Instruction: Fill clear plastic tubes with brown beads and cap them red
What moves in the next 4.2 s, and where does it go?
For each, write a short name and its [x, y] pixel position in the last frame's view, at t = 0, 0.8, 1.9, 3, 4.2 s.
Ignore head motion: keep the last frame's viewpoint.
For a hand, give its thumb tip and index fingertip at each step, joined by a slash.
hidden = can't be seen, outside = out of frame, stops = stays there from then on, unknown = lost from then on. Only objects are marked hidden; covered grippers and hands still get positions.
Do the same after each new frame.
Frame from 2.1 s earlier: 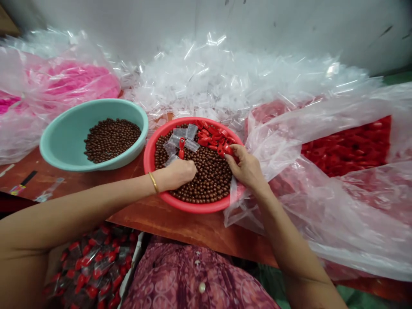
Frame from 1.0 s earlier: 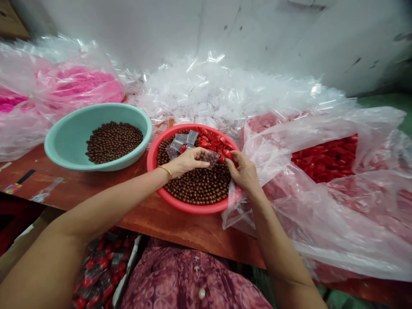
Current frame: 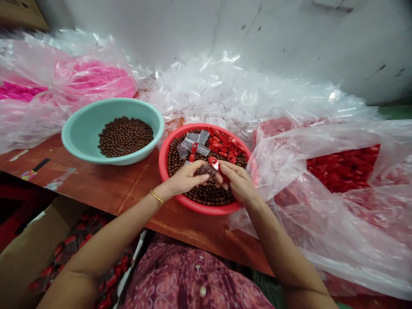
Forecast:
clear plastic tube: [207, 171] [202, 171] [199, 172] [202, 174] [105, 216]
red plastic cap: [215, 164] [210, 166] [205, 169] [207, 171] [109, 208]
left hand: [210, 178]/[212, 173] [210, 177]/[211, 171] [205, 182]/[202, 179] [207, 182]/[203, 183] [113, 212]/[109, 216]
right hand: [219, 164]/[208, 163] [212, 169]/[205, 162] [209, 170]/[199, 164] [209, 173]/[202, 163] [202, 157]/[194, 155]

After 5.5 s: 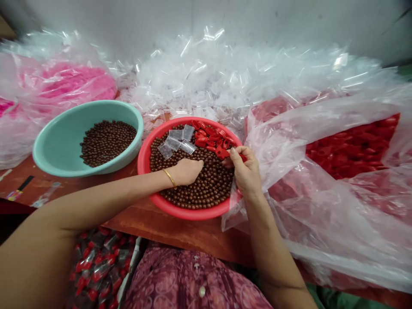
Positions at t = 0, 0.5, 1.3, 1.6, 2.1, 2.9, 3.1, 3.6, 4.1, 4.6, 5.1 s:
clear plastic tube: hidden [199, 163] [188, 173] [186, 174] [191, 185] [165, 197] hidden hidden hidden hidden hidden
red plastic cap: [225, 154] [216, 156] [193, 166] [190, 168] [196, 181] [171, 192] hidden hidden hidden hidden hidden
clear plastic tube: [188, 148] [188, 148] [188, 148] [188, 148] [188, 148] [188, 148] [188, 148] [188, 148] [197, 157] [206, 166] [185, 167]
red plastic cap: hidden hidden hidden hidden hidden hidden hidden hidden hidden [221, 140] [231, 137]
left hand: [195, 170]/[197, 170] [203, 170]/[209, 165] [190, 183]/[194, 172] [192, 182]/[190, 177] [189, 192]/[188, 191] [167, 196]/[162, 199] unknown
right hand: [230, 148]/[232, 155] [224, 154]/[219, 152] [196, 175]/[187, 161] [193, 178]/[185, 161] [191, 189]/[194, 190] [201, 153]/[193, 154] [212, 151]/[221, 138] [221, 143]/[221, 137] [217, 144]/[216, 137] [222, 143]/[219, 135] [227, 140]/[229, 140]

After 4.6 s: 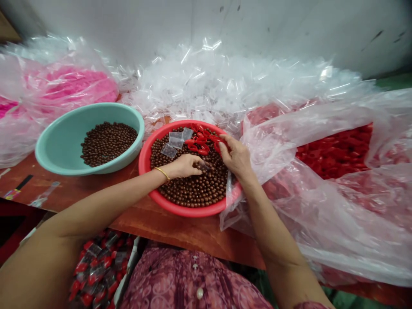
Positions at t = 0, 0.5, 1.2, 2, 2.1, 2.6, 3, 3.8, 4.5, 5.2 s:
clear plastic tube: [205, 167] [184, 167] [180, 172] [179, 172] [178, 174] [175, 175] [179, 172] [176, 172] [181, 185] [114, 216]
red plastic cap: [219, 142] [228, 139] [197, 156] [198, 160] [193, 160] [195, 166] [194, 165] [185, 165] [190, 182] [130, 205]
left hand: [200, 173]/[204, 170] [191, 176]/[191, 170] [188, 176]/[187, 175] [186, 176]/[186, 176] [186, 177]/[185, 176] [180, 177]/[184, 177] [184, 177]/[185, 176] [186, 177]/[183, 176] [187, 194]/[183, 191] [135, 207]/[132, 206]
right hand: [220, 144]/[217, 137] [224, 142]/[227, 142] [198, 158]/[198, 153] [204, 156]/[198, 159] [194, 161]/[193, 161] [182, 176]/[188, 167] [190, 167]/[196, 167] [190, 174]/[182, 156] [193, 158]/[179, 160] [186, 149]/[189, 150]

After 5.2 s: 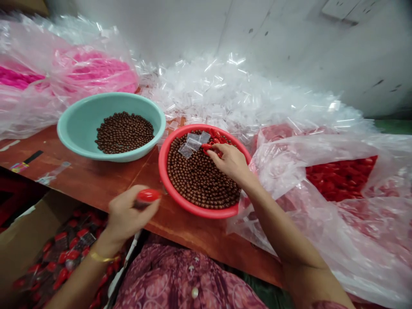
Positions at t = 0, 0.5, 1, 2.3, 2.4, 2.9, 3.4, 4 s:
clear plastic tube: [186, 151] [186, 151] [193, 145] [208, 172] [205, 169] [206, 173] [205, 174] [204, 170]
red plastic cap: hidden [227, 154] [230, 156] [235, 155] [234, 155] [224, 156] [221, 165] [211, 162]
left hand: [155, 198]/[150, 197] [146, 180]/[144, 180] [198, 149]/[190, 149] [214, 178]/[208, 174] [213, 178]/[208, 174] [212, 178]/[209, 175] [211, 178]/[209, 177] [207, 175]/[205, 176]
right hand: [208, 151]/[207, 152] [225, 160]/[221, 159] [225, 160]/[226, 164] [228, 158]/[231, 161] [227, 158]/[230, 161] [220, 164]/[217, 158] [211, 176]/[216, 172] [214, 169]/[205, 158]

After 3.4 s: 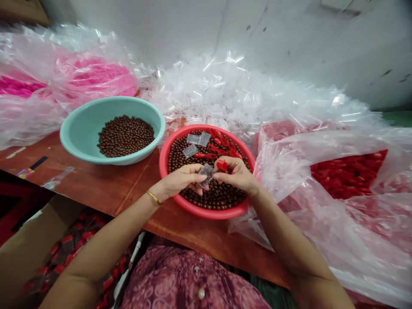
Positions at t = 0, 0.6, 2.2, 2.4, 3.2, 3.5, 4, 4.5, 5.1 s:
clear plastic tube: [205, 175] [205, 171] [120, 212] hidden hidden hidden hidden hidden hidden
red plastic cap: [221, 166] [211, 163] [127, 203] hidden hidden hidden hidden hidden hidden
clear plastic tube: [190, 151] [190, 151] [190, 151] [190, 151] [199, 160] [206, 162] [221, 166] [207, 171] [201, 173]
red plastic cap: hidden hidden hidden hidden [236, 153] [234, 161] [232, 160] [219, 171] [208, 165]
left hand: [212, 179]/[209, 177] [208, 176]/[206, 177] [133, 208]/[128, 206] [92, 230]/[92, 233] [191, 161]/[190, 159] [199, 165]/[197, 170] [219, 173]/[218, 165] [213, 176]/[211, 169] [210, 180]/[206, 175]
right hand: [211, 177]/[217, 172] [215, 170]/[205, 159] [210, 158]/[210, 155] [207, 159]/[209, 158] [229, 157]/[235, 161] [234, 156]/[238, 156] [236, 159]/[237, 158] [216, 175]/[210, 167] [211, 171]/[201, 162]

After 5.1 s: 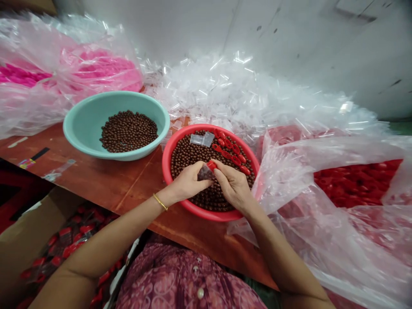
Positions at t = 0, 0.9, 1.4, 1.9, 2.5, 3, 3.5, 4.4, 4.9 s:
clear plastic tube: [205, 173] [212, 187] [199, 195] hidden hidden hidden hidden hidden hidden
red plastic cap: [212, 166] [219, 183] [207, 190] hidden hidden hidden hidden hidden hidden
clear plastic tube: [196, 139] [196, 139] [196, 139] [196, 139] [208, 152] [217, 163] [207, 170] [205, 178] [206, 188]
red plastic cap: hidden hidden hidden [238, 159] [241, 157] hidden hidden [212, 176] [212, 186]
left hand: [213, 180]/[209, 175] [211, 193]/[209, 188] [197, 193]/[194, 191] [127, 189]/[127, 184] [192, 156]/[189, 161] [217, 171]/[221, 169] [212, 178]/[215, 173] [206, 186]/[204, 184] [205, 192]/[204, 186]
right hand: [215, 171]/[205, 162] [231, 147]/[204, 147] [229, 151]/[207, 155] [239, 163]/[237, 159] [239, 159]/[235, 155] unknown

